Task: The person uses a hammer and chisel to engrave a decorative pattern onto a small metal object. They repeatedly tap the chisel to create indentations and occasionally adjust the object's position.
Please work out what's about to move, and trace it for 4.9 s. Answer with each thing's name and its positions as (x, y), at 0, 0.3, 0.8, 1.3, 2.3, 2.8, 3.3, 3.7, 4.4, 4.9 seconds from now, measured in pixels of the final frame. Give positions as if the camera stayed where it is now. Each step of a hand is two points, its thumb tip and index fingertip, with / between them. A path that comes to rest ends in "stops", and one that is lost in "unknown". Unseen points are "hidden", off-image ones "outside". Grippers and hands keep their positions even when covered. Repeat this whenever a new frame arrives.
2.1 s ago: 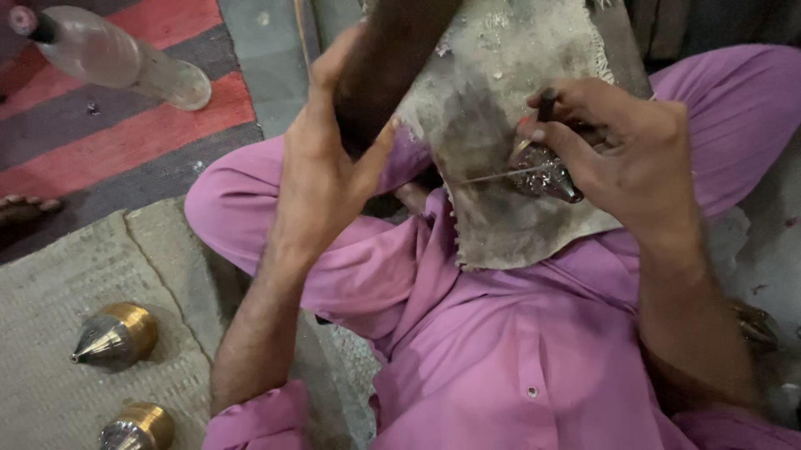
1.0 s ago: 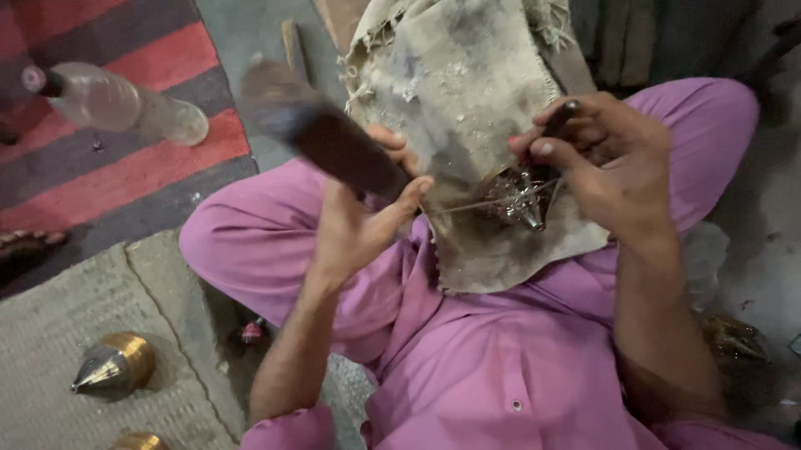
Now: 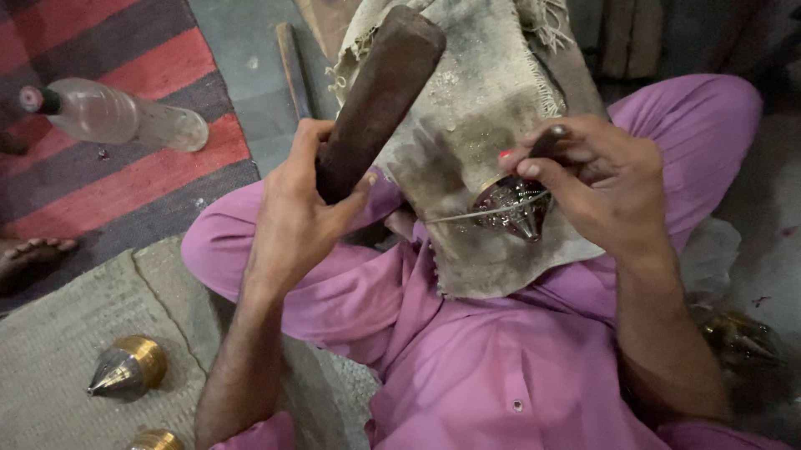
dark wooden mallet bar: (357, 140) (357, 153) (370, 157) (366, 137) (392, 107) (428, 78) (401, 81) (422, 51) (371, 197) (368, 218)
small metal chisel: (536, 154) (521, 157) (525, 161) (527, 156) (547, 140) (549, 138) (544, 137) (545, 135) (629, 127) (597, 146)
engraved metal cone with gold rim: (513, 207) (513, 207) (513, 207) (513, 207) (513, 207) (513, 207) (513, 207) (513, 207) (513, 207) (524, 179)
left hand: (369, 178)/(339, 131) (363, 192)/(340, 142) (368, 191)/(362, 119) (342, 126)/(396, 64) (366, 143)/(382, 59) (404, 111)/(432, 21) (401, 83)/(439, 24) (417, 98)/outside (386, 221)/(365, 154) (519, 208)/(576, 157)
right hand: (527, 159)/(529, 134) (513, 162)/(512, 140) (518, 167)/(515, 146) (522, 166)/(522, 159) (535, 144)/(542, 128) (536, 147)/(543, 127) (532, 146)/(541, 131) (531, 147)/(535, 128) (618, 124)/(627, 114) (593, 158)/(587, 134)

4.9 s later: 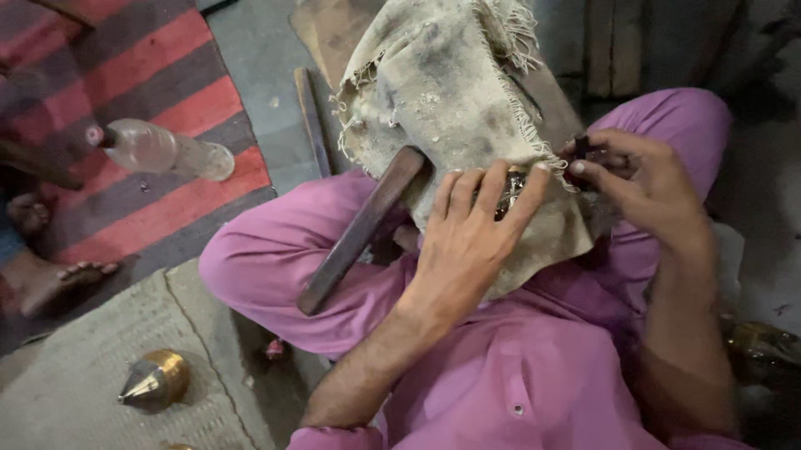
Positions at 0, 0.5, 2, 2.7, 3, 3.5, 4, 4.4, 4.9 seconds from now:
dark wooden mallet bar: (362, 231) (362, 231) (365, 222) (349, 202) (353, 189) (356, 175) (356, 169) (348, 148) (355, 165)
small metal chisel: (579, 160) (609, 166) (479, 164) (469, 171) (470, 171) (467, 173) (469, 171) (469, 168) (481, 158)
engraved metal cone with gold rim: (511, 194) (502, 203) (496, 212) stops
left hand: (503, 219)/(546, 166) (528, 235)/(477, 197) (380, 258)/(356, 229) (364, 225)/(337, 189) (349, 212)/(332, 169) (354, 202)/(344, 142) (356, 180)/(345, 132) (354, 166)/(353, 124) (362, 186)/(346, 141)
right hand: (577, 171)/(569, 150) (608, 183)/(598, 162) (473, 178)/(465, 154) (468, 177)/(463, 156) (465, 177)/(461, 156) (462, 179)/(459, 161) (468, 176)/(465, 158) (471, 178)/(470, 162) (473, 165)/(475, 143)

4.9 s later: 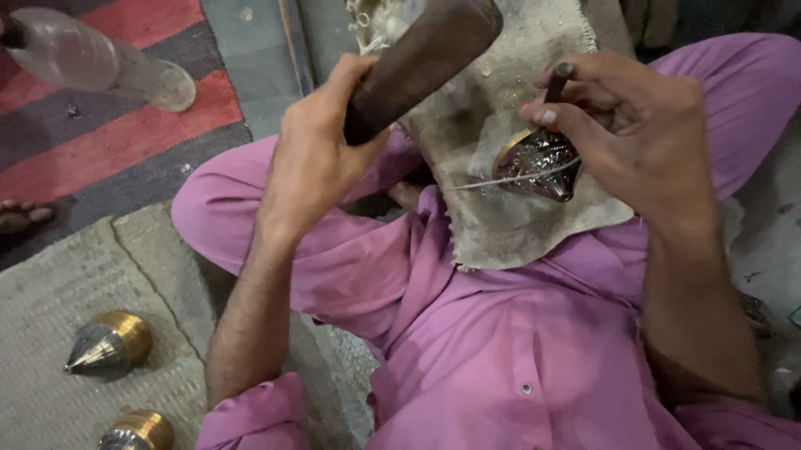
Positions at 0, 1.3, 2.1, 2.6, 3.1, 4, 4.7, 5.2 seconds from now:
dark wooden mallet bar: (388, 94) (405, 41) (377, 62) (411, 77) (404, 74) (416, 63) (435, 47) (438, 37)
small metal chisel: (551, 96) (549, 91) (549, 91) (573, 83) (623, 70) (562, 100) stops
left hand: (387, 124)/(376, 60) (384, 80)/outside (361, 78)/(403, 2) (394, 119)/(406, 20) (382, 117)/(394, 33) (396, 107)/(412, 15) (399, 69)/outside (411, 76)/outside
right hand: (539, 104)/(547, 75) (532, 104)/(544, 78) (539, 106)/(545, 73) (557, 94)/(565, 65) (601, 65)/(614, 50) (549, 108)/(561, 84) (544, 110)/(556, 90) (545, 109)/(551, 76)

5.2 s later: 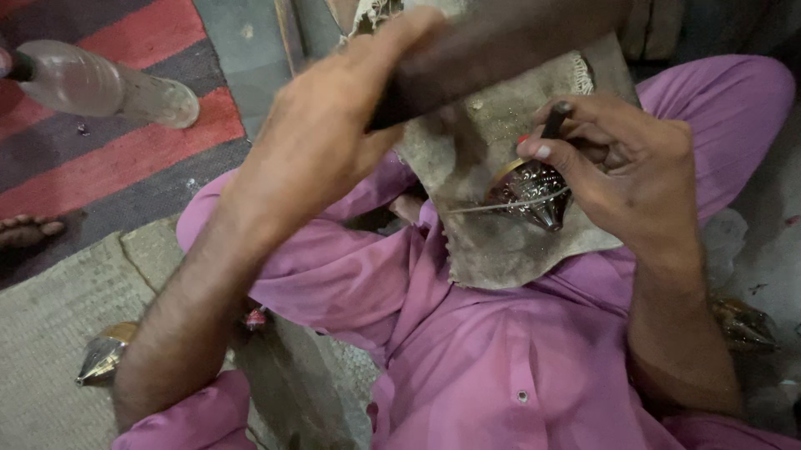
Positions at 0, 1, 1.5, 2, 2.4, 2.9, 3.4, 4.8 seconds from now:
dark wooden mallet bar: (425, 81) (367, 79) (384, 91) (427, 85) (454, 74) (423, 76) (384, 194) (382, 205)
small metal chisel: (548, 131) (582, 117) (569, 129) (561, 126) (560, 123) (560, 120) (709, 96) (708, 173)
engraved metal cone with gold rim: (532, 194) (532, 194) (532, 194) (532, 194) (532, 194) (532, 194) (532, 194) (546, 182)
left hand: (401, 115)/(426, 32) (422, 134)/(387, 84) (401, 145)/(370, 90) (395, 132)/(403, 46) (415, 102)/(468, 8) (384, 78)/(450, 20) (392, 226)/(376, 166) (567, 208)/(520, 152)
right hand: (536, 142)/(542, 111) (570, 121)/(579, 99) (555, 138)/(562, 112) (549, 137)/(554, 109) (548, 138)/(559, 96) (547, 141)/(556, 120) (697, 105)/(705, 108) (684, 168)/(686, 178)

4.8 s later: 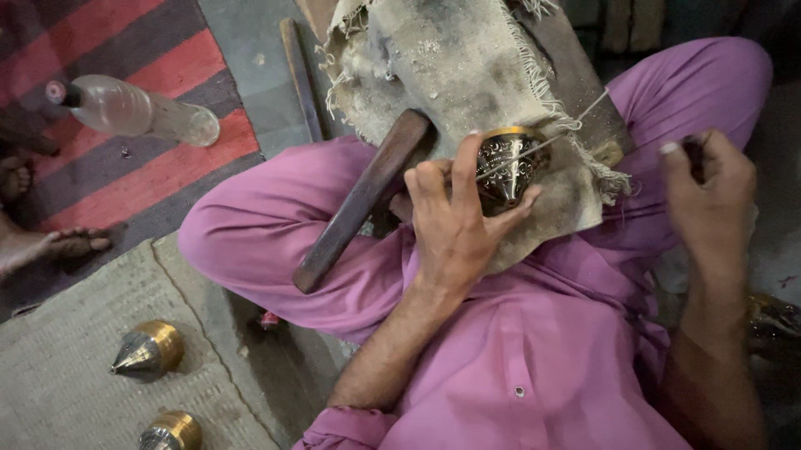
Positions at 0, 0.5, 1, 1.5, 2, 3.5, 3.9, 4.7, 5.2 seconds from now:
dark wooden mallet bar: (363, 200) (363, 200) (363, 200) (363, 200) (365, 199) (342, 148) (347, 142) (363, 149) (357, 125)
small metal chisel: (692, 156) (710, 138) (696, 110) (528, 125) (466, 140) (461, 141) (468, 140) (482, 125) (483, 132)
engraved metal cone with gold rim: (507, 166) (506, 166) (502, 171) (501, 182) stops
left hand: (534, 192)/(475, 137) (516, 212)/(470, 155) (471, 203)/(457, 187) (381, 199)/(342, 163) (391, 213)/(363, 186) (350, 172)/(330, 110) (326, 152)/(333, 106) (367, 185)/(343, 116) (359, 164)/(335, 77)
right hand: (668, 153)/(672, 163) (680, 139)/(693, 147) (680, 108)/(692, 89) (518, 138)/(522, 115) (464, 151)/(455, 130) (472, 147)/(470, 132) (475, 149)/(470, 127) (476, 133)/(480, 110) (477, 134)/(480, 111)

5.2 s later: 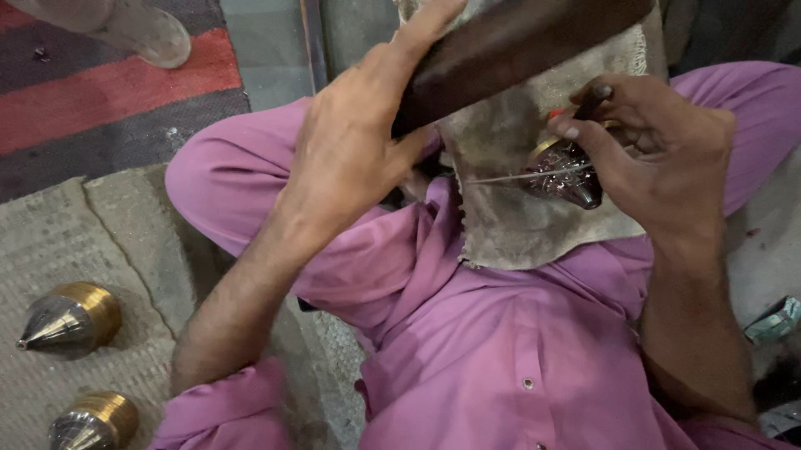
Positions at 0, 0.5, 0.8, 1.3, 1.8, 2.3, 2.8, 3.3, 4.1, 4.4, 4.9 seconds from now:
dark wooden mallet bar: (451, 77) (464, 70) (443, 64) (433, 71) (455, 58) (460, 55) (460, 51) (469, 19) (493, 19) (473, 21) (483, 53)
small metal chisel: (582, 115) (584, 113) (581, 111) (613, 97) (601, 103) (595, 108) (622, 97) (610, 102) (611, 98) (625, 92) (611, 104)
left hand: (421, 126)/(454, 7) (426, 97)/outside (406, 69)/outside (408, 118)/(427, 15) (416, 101)/outside (411, 60)/outside (418, 98)/(456, 2) (452, 71)/outside (447, 32)/outside (425, 47)/outside (450, 104)/outside
right hand: (572, 116)/(588, 90) (566, 116)/(589, 94) (571, 117)/(589, 100) (602, 96)/(616, 71) (582, 100)/(597, 83) (580, 111)/(602, 83) (607, 97)/(623, 73) (596, 106)/(615, 73) (595, 98)/(610, 76) (606, 97)/(626, 70) (594, 102)/(610, 77)

